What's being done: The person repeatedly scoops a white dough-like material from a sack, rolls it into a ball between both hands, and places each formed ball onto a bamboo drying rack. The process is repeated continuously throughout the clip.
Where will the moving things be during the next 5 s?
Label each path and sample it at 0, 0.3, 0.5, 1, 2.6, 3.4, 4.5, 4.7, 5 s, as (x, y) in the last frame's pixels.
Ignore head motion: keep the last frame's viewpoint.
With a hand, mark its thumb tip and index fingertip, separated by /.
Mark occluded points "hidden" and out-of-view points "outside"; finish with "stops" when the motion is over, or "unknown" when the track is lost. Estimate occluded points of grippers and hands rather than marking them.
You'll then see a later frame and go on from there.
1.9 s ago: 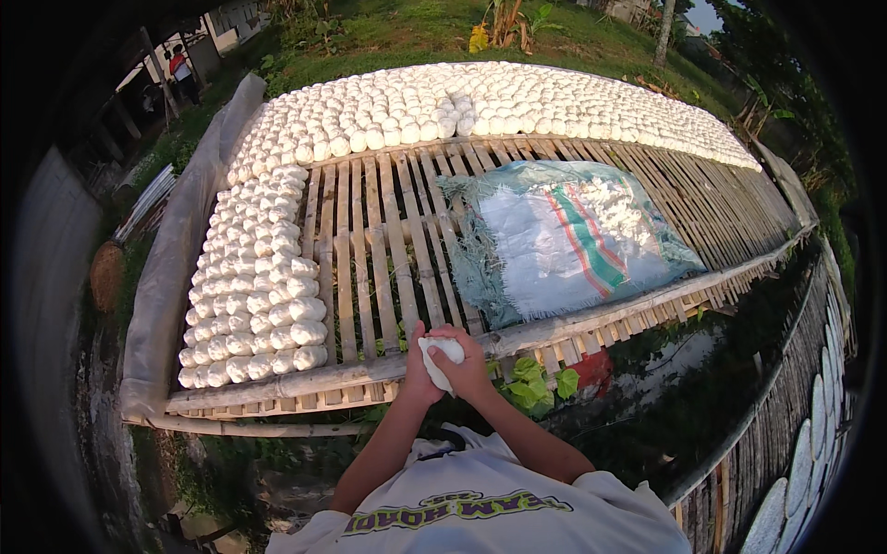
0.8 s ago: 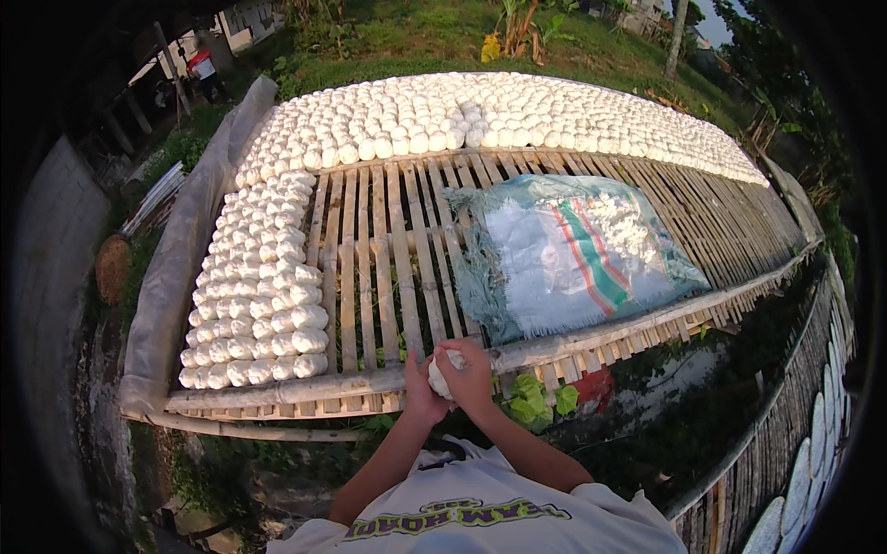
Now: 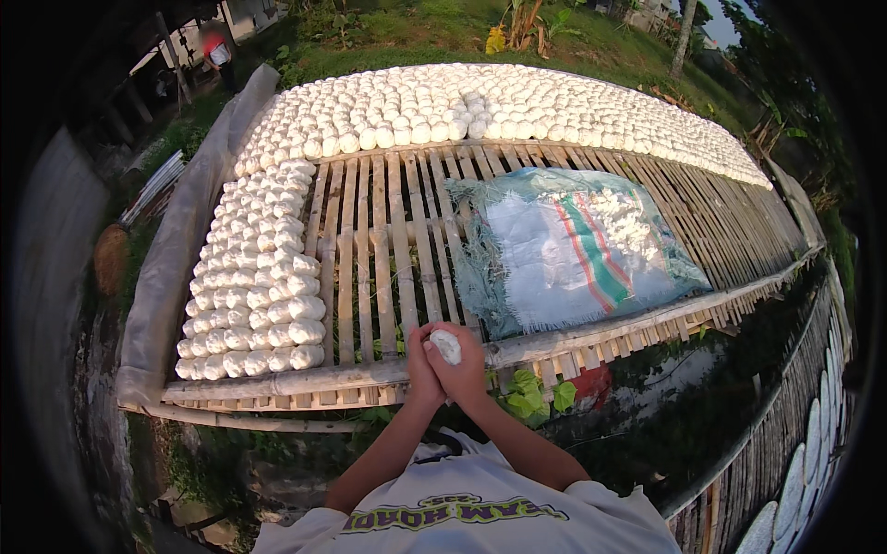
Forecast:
white dough ball: (445, 348) (448, 353) (444, 361) (453, 364) (446, 340) (419, 310) (396, 278) (411, 273) (390, 258)
left hand: (420, 328)/(446, 326) (430, 324)/(457, 325) (426, 323)/(459, 327) (428, 329)/(463, 339) (436, 317)/(465, 318) (415, 295)/(439, 294) (381, 278)/(402, 273) (382, 269)/(402, 265) (401, 304)/(388, 286)
right hand: (427, 351)/(437, 324) (439, 341)/(442, 322) (439, 346)/(441, 326) (443, 349)/(448, 328) (439, 336)/(453, 312) (411, 309)/(408, 283) (390, 292)/(411, 259) (422, 268)/(422, 272) (399, 243)/(398, 251)

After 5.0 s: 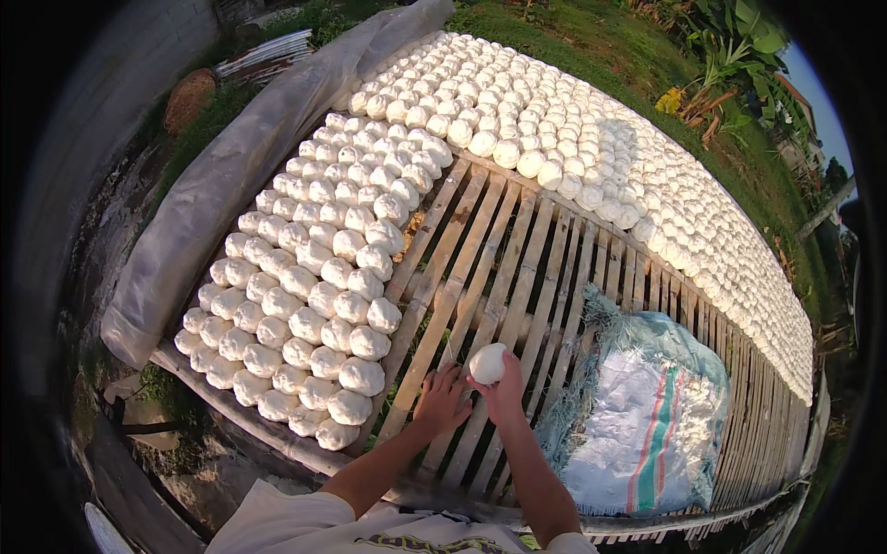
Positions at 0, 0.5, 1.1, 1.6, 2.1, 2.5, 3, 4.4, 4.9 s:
white dough ball: (488, 364) (393, 286) stops
left hand: (466, 404)/(464, 377) (469, 416)/(469, 381) (462, 405)/(460, 374) (445, 390)/(446, 359) (566, 463)/(579, 451) (567, 486)/(579, 476) stops
right hand: (507, 353)/(498, 348) (386, 288)/(406, 271) (464, 335)/(460, 325) (605, 496)/(600, 489) (663, 479)/(659, 472) (679, 427)/(684, 424) (673, 413)/(681, 412) (677, 437)/(689, 437) (682, 451)/(688, 449)

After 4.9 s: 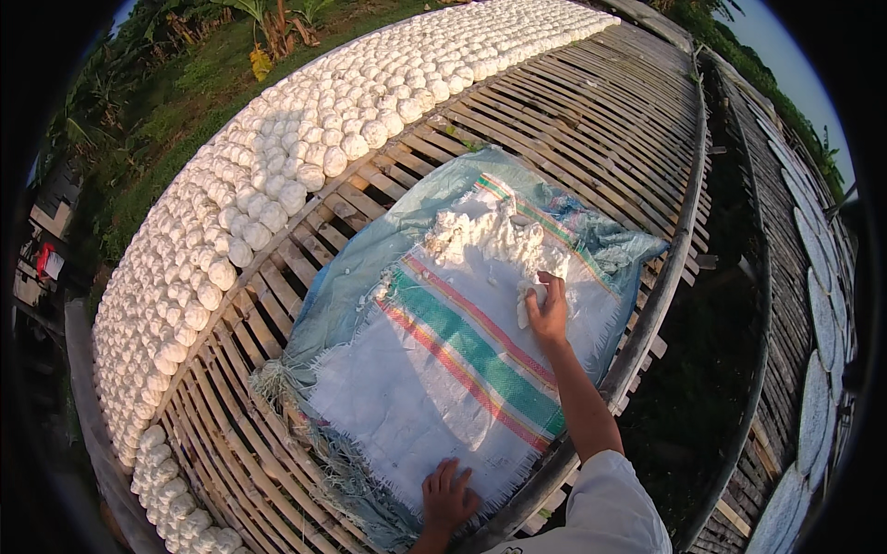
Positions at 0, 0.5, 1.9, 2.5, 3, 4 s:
white dough ball: (531, 303) (518, 307) (513, 301) (493, 280) (492, 261) (432, 262)
right hand: (534, 289)/(539, 275) (504, 311)/(506, 282) (503, 310)/(508, 283) (479, 286)/(485, 263) (494, 243)/(489, 246) (422, 266)/(430, 250)

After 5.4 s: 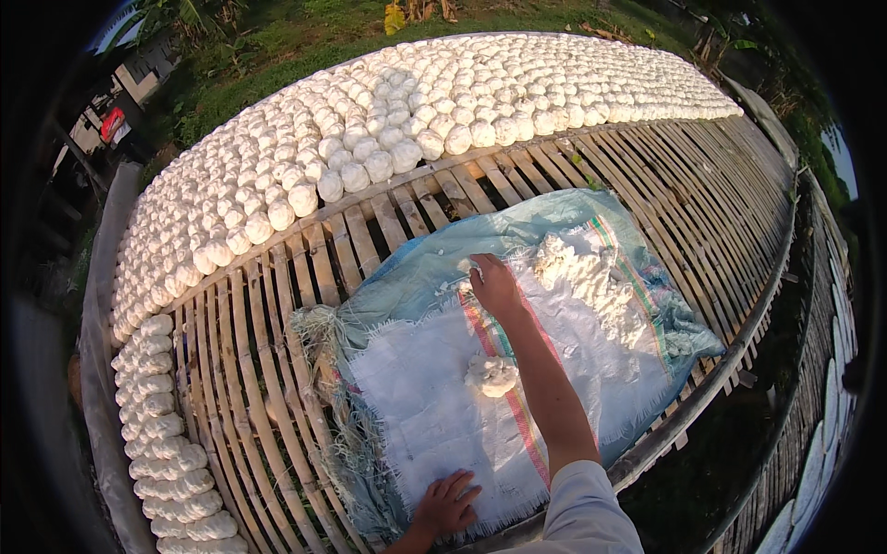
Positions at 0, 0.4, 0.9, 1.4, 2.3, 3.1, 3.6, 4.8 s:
right hand: (467, 274)/(469, 261) (481, 260)/(487, 248) (457, 275)/(459, 269) (516, 242)/(508, 242) (516, 184)/(515, 172) (447, 285)/(451, 277) (485, 251)/(480, 255) (447, 300)/(446, 293)

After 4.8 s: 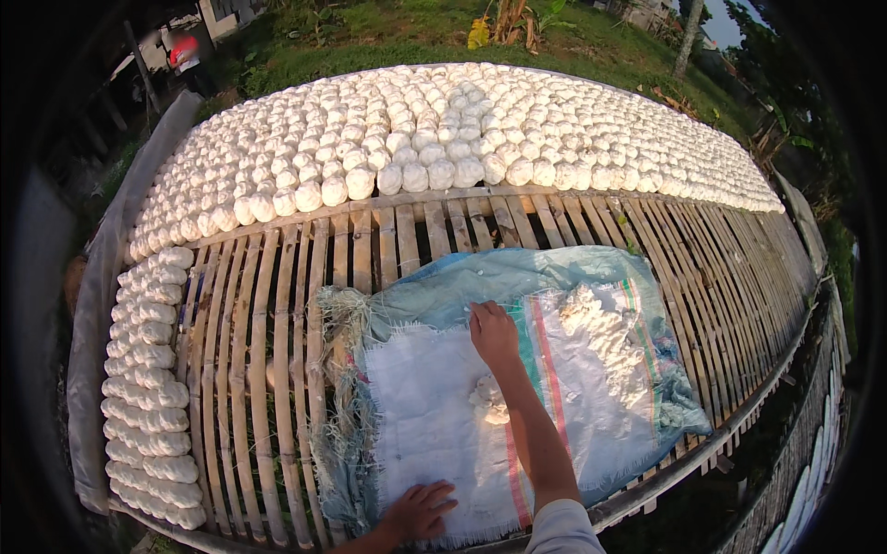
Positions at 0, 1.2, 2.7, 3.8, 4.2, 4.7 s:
right hand: (473, 319)/(474, 312) (504, 398)/(503, 386) (506, 273)/(500, 272) (496, 255)/(494, 262) (484, 271)/(488, 270) (475, 276)/(482, 272)

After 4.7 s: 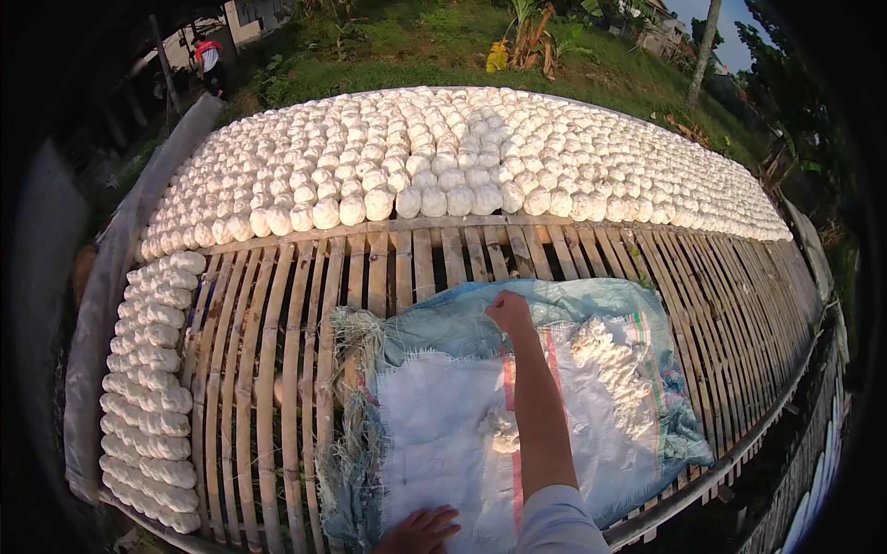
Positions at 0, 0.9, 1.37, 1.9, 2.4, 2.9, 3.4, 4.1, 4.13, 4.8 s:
white dough ball: (502, 429) (502, 429) (496, 428) (542, 413) (449, 517) (417, 550) outside outside outside outside
left hand: (445, 548)/(457, 528) (443, 547)/(456, 529) (442, 544)/(454, 524) (442, 537)/(455, 520) (441, 501)/(467, 495) (408, 520)/(449, 524) (393, 522)/(440, 529) (379, 513)/(405, 514) (377, 511)/(403, 511) (397, 538)/(420, 528)
right hand: (488, 304)/(496, 301) (510, 313)/(509, 314) (478, 431)/(499, 410) (567, 403)/(546, 392) (466, 527)/(476, 498) outside/(420, 548) outside outside outside outside/(406, 550)

